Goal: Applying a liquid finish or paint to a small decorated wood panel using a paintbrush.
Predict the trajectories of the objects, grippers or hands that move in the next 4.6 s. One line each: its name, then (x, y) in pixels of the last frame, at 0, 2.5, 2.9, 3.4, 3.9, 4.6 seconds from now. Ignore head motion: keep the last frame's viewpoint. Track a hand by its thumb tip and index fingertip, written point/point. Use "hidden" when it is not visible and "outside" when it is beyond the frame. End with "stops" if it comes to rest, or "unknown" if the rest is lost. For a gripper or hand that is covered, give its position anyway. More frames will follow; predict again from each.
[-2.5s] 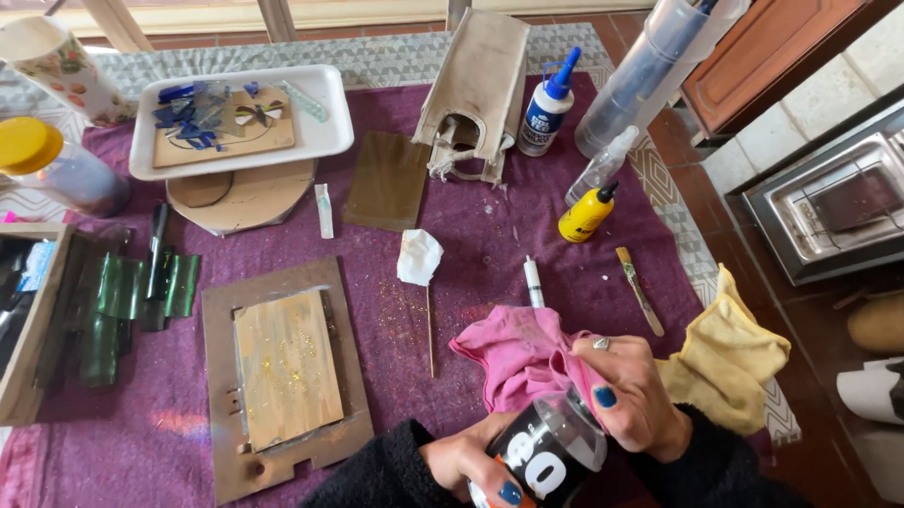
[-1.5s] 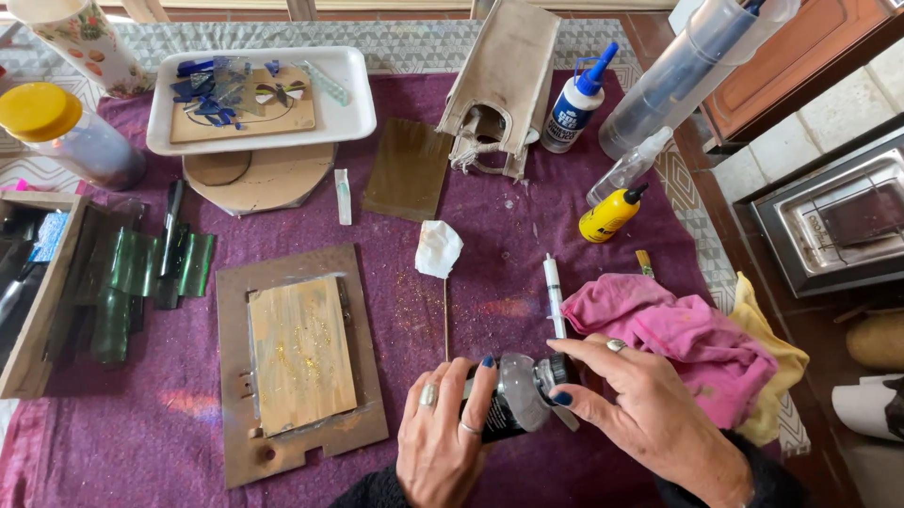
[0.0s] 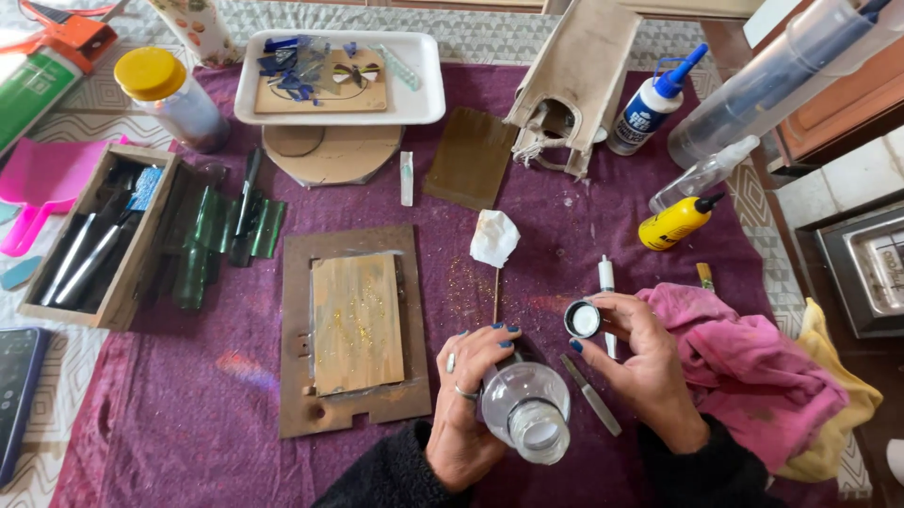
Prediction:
clear bottle with black label: (525, 404) (265, 303) (235, 289) (276, 314) (291, 309) (285, 322)
flat paintbrush: (706, 279) hidden (480, 293) (459, 303) (465, 319) (463, 320)
left hand: (535, 410)/(509, 347) (256, 367)/(197, 289) (148, 326)/(139, 267) (251, 327)/(200, 272) (295, 320)/(235, 256) (220, 355)/(216, 324)
right hand: (579, 340)/(592, 298) (694, 317)/(696, 313) (523, 318)/(524, 305) (501, 325)/(501, 315) stops

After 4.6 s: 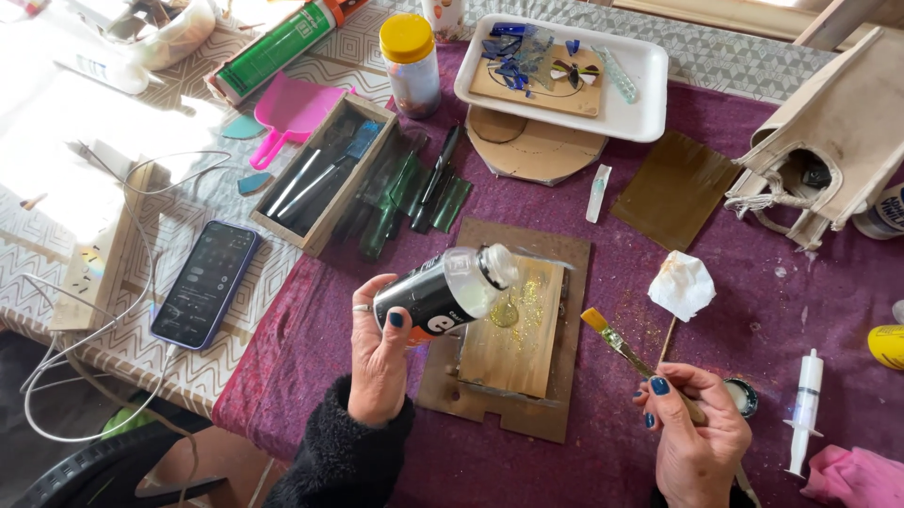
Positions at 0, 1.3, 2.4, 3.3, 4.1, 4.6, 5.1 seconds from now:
clear bottle with black label: (444, 295) (348, 318) stops
flat paintbrush: (636, 363) (512, 344) (499, 338) (481, 378) (487, 420) (493, 385) (488, 398)
left hand: (396, 311)/(392, 278) (383, 340)/(300, 295) (395, 428)/(338, 414) (430, 453)/(428, 439) (380, 415)/(356, 405) stops
right hand: (662, 383)/(665, 369) (522, 371)/(523, 349) (511, 372)/(500, 352) (486, 417)/(486, 401) (505, 464)/(497, 458) (494, 444)/(499, 427) (493, 442)/(494, 433)

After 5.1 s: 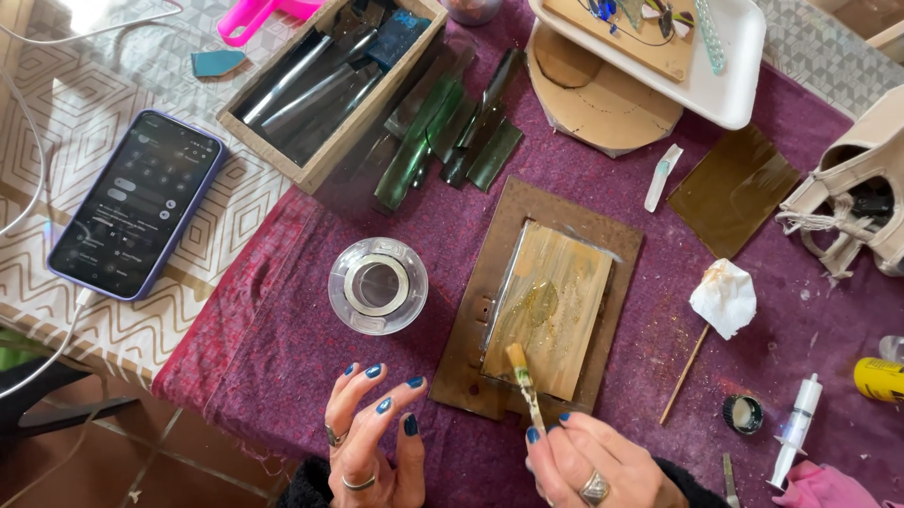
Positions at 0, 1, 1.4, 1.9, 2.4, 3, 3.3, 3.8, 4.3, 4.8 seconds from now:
flat paintbrush: (530, 398) (559, 395) (546, 410) (543, 420) (561, 360) (558, 305) (562, 274) (544, 283) (533, 328) (530, 353)
right hand: (532, 447)/(540, 442) (563, 440)/(571, 432) (546, 459)/(557, 457) (565, 468)/(559, 469) (552, 418)/(561, 415) (566, 341)/(564, 323) (565, 321)/(559, 298) (544, 324)/(547, 303) (539, 371)/(542, 352) (520, 418)/(532, 408)

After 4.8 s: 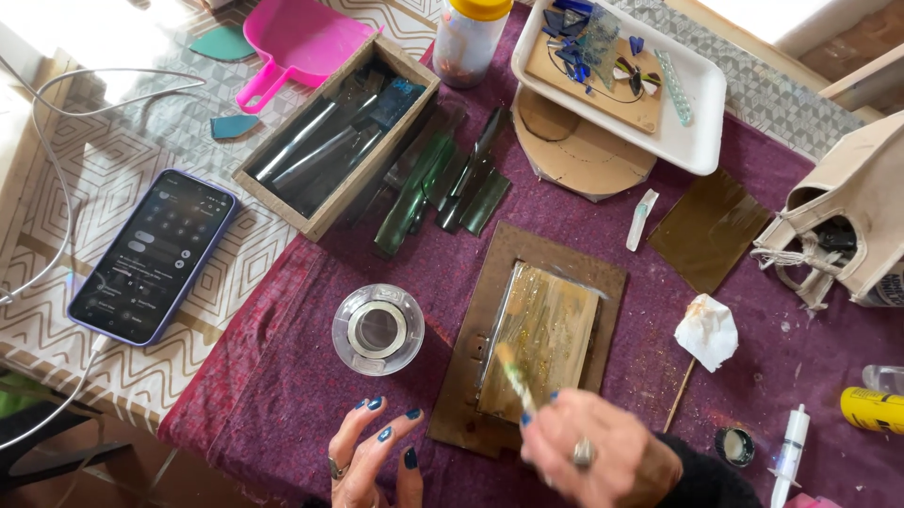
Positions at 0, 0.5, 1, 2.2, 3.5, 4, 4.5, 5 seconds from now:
flat paintbrush: (521, 389) (554, 331) (564, 322) (563, 418) (601, 389) (595, 435) (567, 430) (544, 436)
right hand: (514, 455)/(524, 444) (536, 386)/(549, 376) (550, 371)/(558, 345) (556, 454)/(573, 446) (601, 424)/(607, 408) (590, 481)/(604, 467) (564, 476)/(579, 467) (546, 469)/(560, 459)

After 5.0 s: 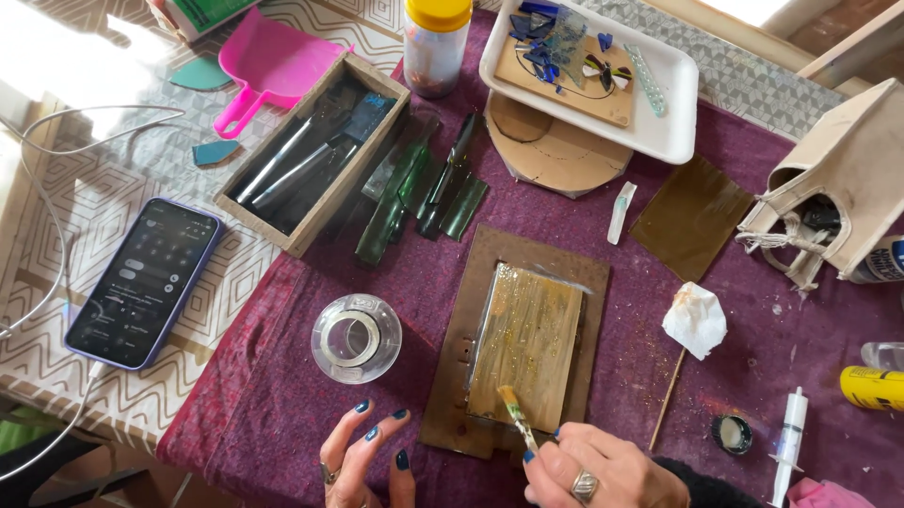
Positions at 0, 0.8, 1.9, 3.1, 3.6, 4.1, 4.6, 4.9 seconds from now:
flat paintbrush: (524, 429) (532, 318) (555, 468) (587, 400) (547, 435) (534, 458) (542, 423) (548, 329)
right hand: (528, 462)/(539, 451) (535, 361)/(536, 336) outside (585, 447)/(594, 432) (537, 490)/(551, 478) (541, 494)/(552, 493) (540, 472)/(550, 461) (545, 376)/(551, 352)

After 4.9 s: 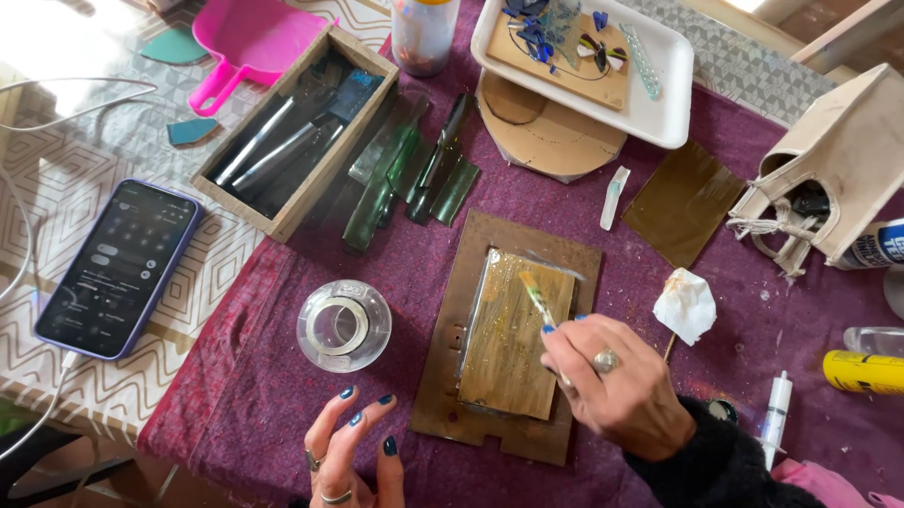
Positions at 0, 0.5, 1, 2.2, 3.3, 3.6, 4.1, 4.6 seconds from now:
flat paintbrush: (545, 313) (510, 314) (497, 301) (480, 439) (582, 364) (580, 359) (568, 434) (547, 471)
right hand: (541, 361)/(549, 337) (509, 368)/(511, 350) (505, 342)/(500, 320) (505, 454)/(501, 454) (580, 413)/(587, 401) (576, 396)/(584, 381) (566, 484)/(578, 465) outside

